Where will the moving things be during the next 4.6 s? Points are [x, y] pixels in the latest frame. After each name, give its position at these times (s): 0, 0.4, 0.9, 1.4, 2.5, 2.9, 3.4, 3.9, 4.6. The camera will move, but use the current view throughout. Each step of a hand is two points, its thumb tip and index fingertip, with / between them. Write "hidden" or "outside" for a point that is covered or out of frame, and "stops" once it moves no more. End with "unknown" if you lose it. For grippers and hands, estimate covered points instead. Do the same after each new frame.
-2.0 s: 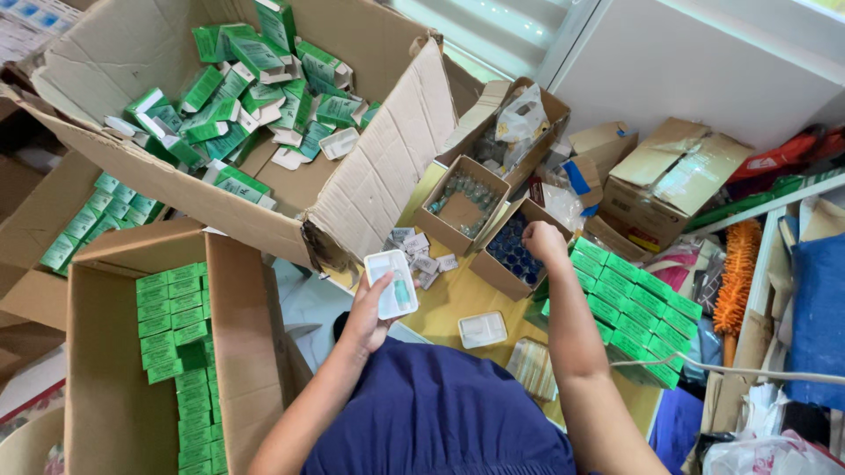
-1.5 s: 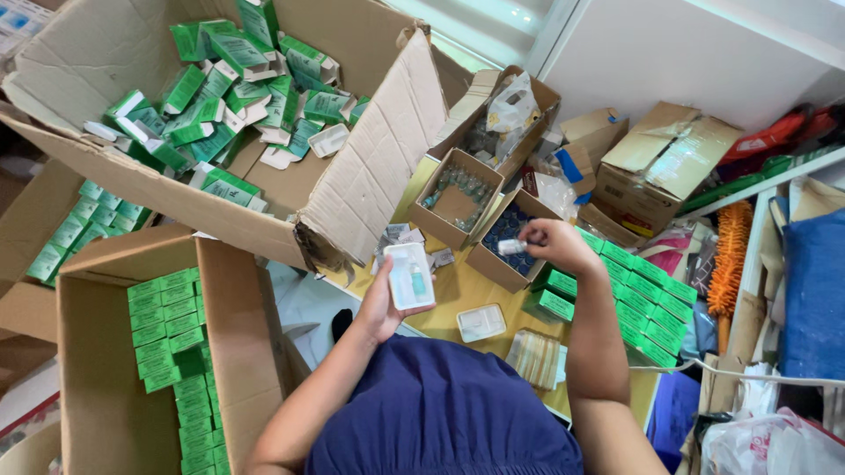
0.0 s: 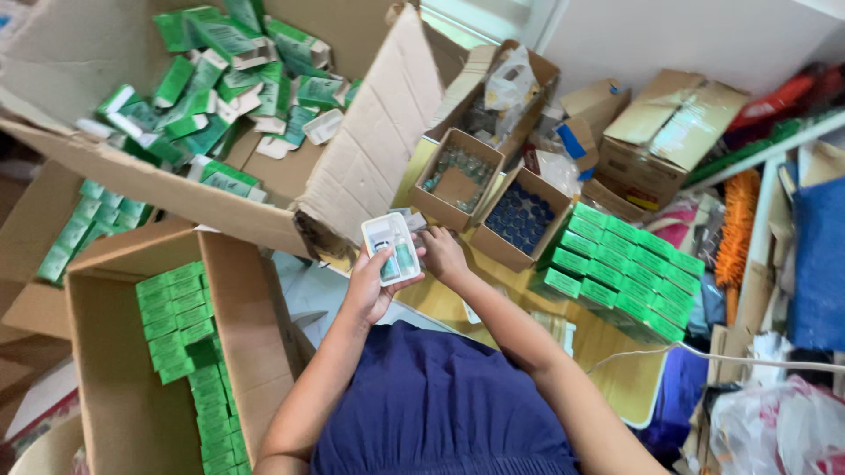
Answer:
white plastic tray: [391, 248] [353, 280] [406, 262] [449, 260] [482, 210] [461, 171] [501, 220] [476, 173] [530, 266]
green medicine carton: [202, 82] [202, 82] [202, 82] [202, 82] [202, 82] [208, 80] [214, 78] outside [460, 230]
blue-capped glass vial: [383, 249] [344, 280] [400, 267] [439, 262] [475, 214] [455, 174] [494, 221] [469, 178] hidden
small white sachet: hidden [421, 245] [429, 251] [458, 268] [490, 211] [498, 216] [507, 221] [484, 173] hidden
left hand: [388, 248]/[393, 226] [352, 279]/[349, 259] [393, 254]/[399, 242] [453, 260]/[450, 240] [402, 226]/[408, 195] [220, 99]/[209, 68] [209, 118]/[211, 91] [243, 24]/outside [432, 207]/[437, 198]
right hand: [423, 253]/[421, 237] [417, 252]/[417, 231] [433, 262]/[433, 239] [455, 251]/[469, 247] [490, 203]/[478, 193] [471, 165]/[460, 158] [511, 211]/[502, 204] [489, 165]/[472, 160] [542, 261]/[520, 235]

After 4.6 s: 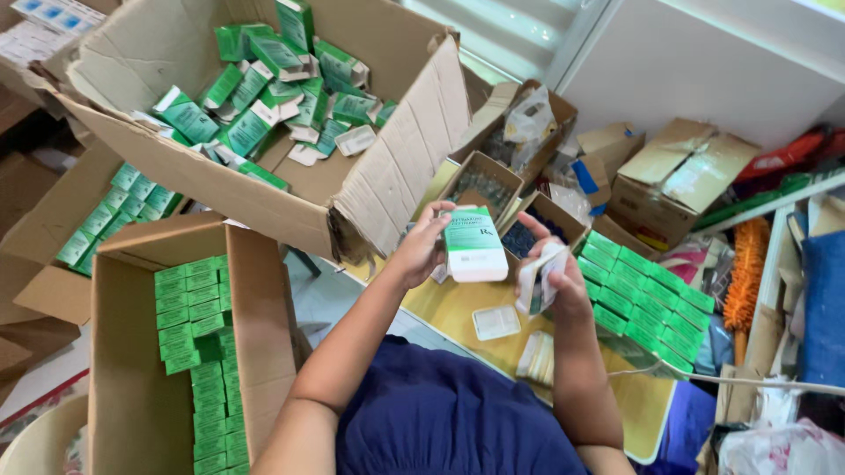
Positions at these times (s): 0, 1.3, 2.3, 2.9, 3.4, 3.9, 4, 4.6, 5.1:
white plastic tray: [541, 278] [534, 279] [526, 295] [502, 261] [497, 276] [477, 258] [473, 263] hidden hidden
green medicine carton: [473, 243] [466, 285] [467, 301] [459, 237] [427, 239] [438, 280] [445, 278] [454, 274] [462, 314]
small white sachet: hidden hidden hidden hidden [505, 277] [479, 266] [481, 265] hidden hidden
left hand: [447, 219]/[452, 211] [465, 292]/[469, 235] [467, 292]/[459, 241] [430, 263]/[413, 229] [448, 257]/[436, 236] [450, 299]/[468, 293] [449, 301]/[471, 297] [462, 299]/[459, 270] [471, 309]/[440, 267]
right hand: [553, 273]/[532, 248] [546, 279]/[525, 256] [538, 295]/[514, 270] [508, 247]/[490, 235] [506, 266]/[491, 254] [483, 251]/[494, 250] [466, 263]/[483, 258] [486, 267]/[475, 261] [482, 298]/[475, 281]

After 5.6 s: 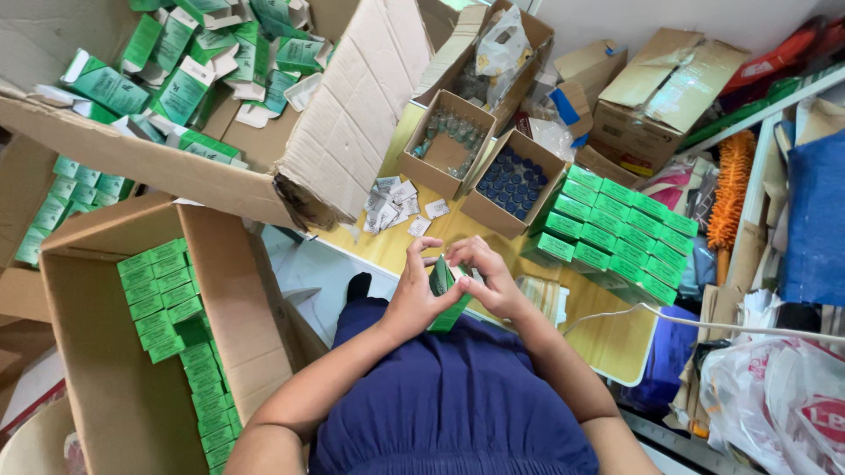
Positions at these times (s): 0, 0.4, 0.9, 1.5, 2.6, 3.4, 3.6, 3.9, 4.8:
white plastic tray: [474, 274] [474, 274] [474, 274] [474, 274] [464, 208] [363, 217] [362, 216] [377, 199] [385, 214]
green medicine carton: [448, 292] [471, 293] [632, 290] [637, 314] [643, 295] stops
clear glass ampoule: hidden hidden hidden hidden hidden hidden hidden [440, 123] [396, 216]
left hand: [466, 284]/[433, 240] [483, 301]/[453, 242] [551, 269]/[542, 236] [566, 244]/[546, 234] [428, 218]/[427, 193] [336, 205]/[367, 198] [336, 207]/[361, 196] [353, 196]/[359, 174] [394, 222]/[380, 194]
right hand: [460, 282]/[455, 266] [474, 297]/[462, 267] [621, 307]/[639, 285] [634, 324]/[653, 301] [461, 233]/[462, 226] [455, 121]/[457, 110] [453, 120]/[456, 115] [458, 113]/[459, 107] [493, 137]/[493, 125]

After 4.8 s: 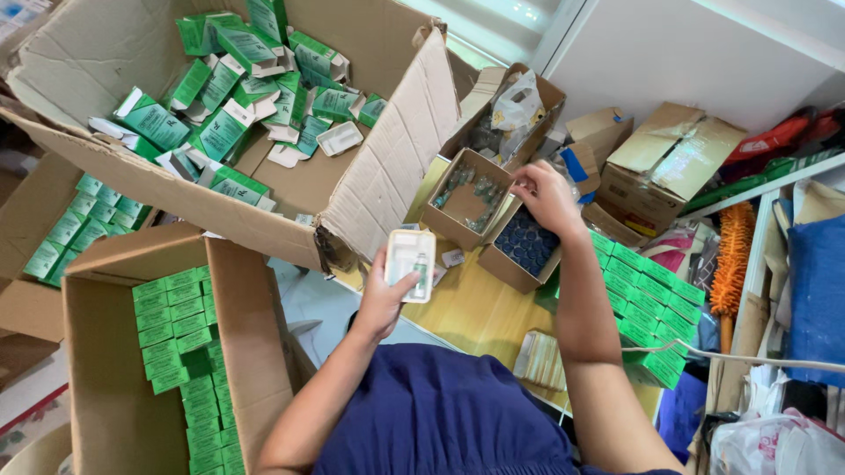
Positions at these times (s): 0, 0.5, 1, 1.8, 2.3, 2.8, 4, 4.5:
white plastic tray: [409, 265] [396, 267] [411, 272] [423, 274] [453, 263] [448, 266] [413, 276] [433, 280]
blue-capped glass vial: hidden hidden hidden [508, 233] [472, 264] [441, 268] [404, 284] [422, 286]
clear glass ampoule: [421, 269] [409, 272] [422, 279] [435, 282] [462, 278] [460, 277] [422, 292] hidden
left hand: [419, 275]/[406, 246] [402, 271]/[389, 248] [414, 276]/[404, 258] [423, 271]/[420, 258] [426, 250]/[451, 243] [450, 277]/[443, 246] [404, 282]/[400, 262] [433, 293]/[419, 262]
right hand: [515, 197]/[515, 187] [496, 242]/[503, 233] [503, 249]/[502, 234] [512, 233]/[516, 223] [487, 256]/[482, 244] [472, 247]/[471, 239] [434, 293]/[435, 272] [443, 276]/[439, 251]

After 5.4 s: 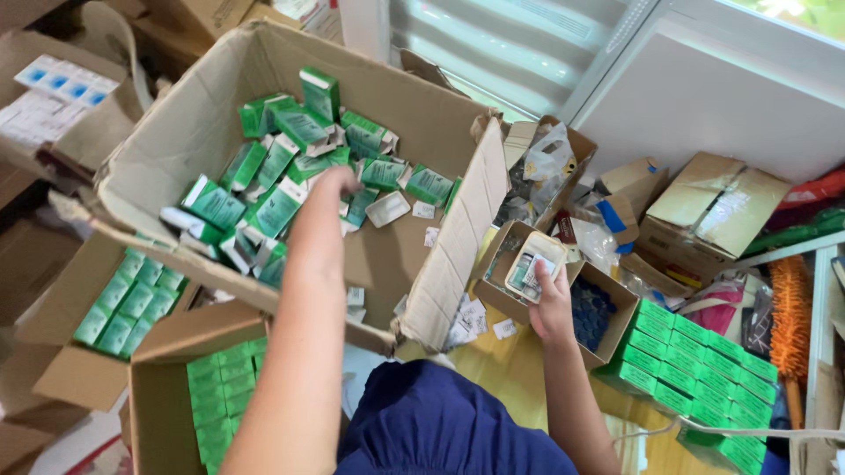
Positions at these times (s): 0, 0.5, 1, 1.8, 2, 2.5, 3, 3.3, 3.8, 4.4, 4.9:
white plastic tray: [536, 267] [537, 282] [548, 271] [564, 300] [556, 300] [602, 336] [634, 352] [636, 360] [590, 340] [555, 309] [552, 294]
green medicine carton: [383, 173] [385, 171] [378, 133] [500, 278] [502, 295] [544, 339] [561, 369] [566, 376] [525, 380] [495, 343] [499, 340]
blue-capped glass vial: [523, 269] [525, 282] [536, 272] [547, 300] [550, 308] [589, 343] hidden hidden hidden [551, 320] [547, 304]
small white sachet: [540, 270] [541, 285] [552, 275] [561, 295] [564, 301] [612, 338] hidden hidden hidden [557, 303] [553, 288]
left hand: [374, 190]/[362, 186] [380, 170]/[358, 168] [362, 122]/[353, 121] [481, 280]/[506, 293] [481, 291]/[494, 283] [549, 334]/[528, 291] [576, 369]/[558, 311] [575, 380]/[551, 313] [541, 389]/[519, 314] [527, 345]/[485, 283] [534, 358]/[510, 310]
right hand: [542, 264]/[542, 248] [543, 277]/[545, 266] [555, 266]/[551, 254] [579, 291]/[549, 271] [565, 296]/[545, 274] [611, 334]/[591, 297] [647, 351]/[619, 316] [650, 365]/[622, 328] [600, 340]/[563, 318] [561, 310]/[528, 293] [555, 296]/[519, 272]

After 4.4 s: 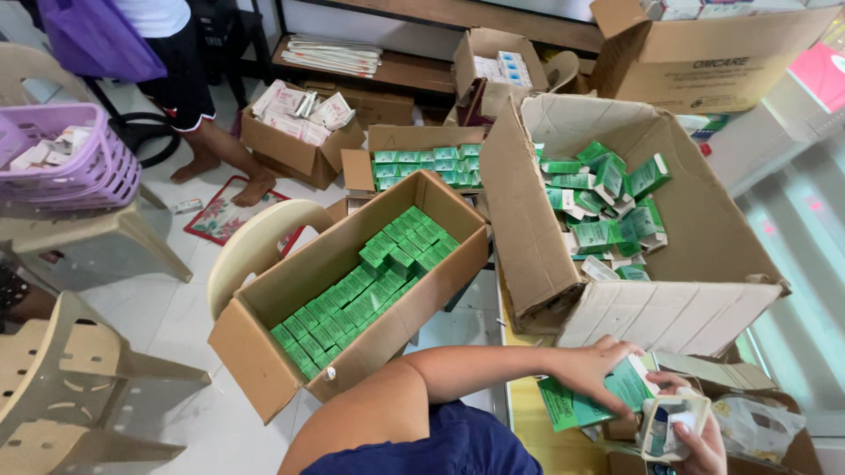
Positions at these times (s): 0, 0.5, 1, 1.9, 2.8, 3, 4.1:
white plastic tray: [673, 426] [679, 423] [676, 429] [683, 436] [640, 435] [655, 441] [704, 442]
green medicine carton: [594, 392] [599, 394] [614, 392] [611, 392] [636, 371] [632, 376] [642, 408]
blue-capped glass vial: [659, 429] [665, 424] [661, 428] [668, 433] [630, 435] [644, 440] [680, 437]
small white sachet: [681, 424] [686, 420] [687, 427] [689, 444] [646, 444] [661, 449] [696, 445]
left hand: [622, 412]/[638, 350] [623, 416]/[644, 373] [630, 420]/[648, 372] [630, 364]/[631, 363] [645, 401]/[628, 325] [638, 394]/[630, 329] [617, 441]/[653, 445]
right hand: [682, 425]/[662, 396] [683, 420]/[668, 384] [680, 436]/[682, 394] [694, 429]/[687, 397] [652, 436]/[648, 414] [668, 441]/[662, 418] [713, 443]/[728, 437]

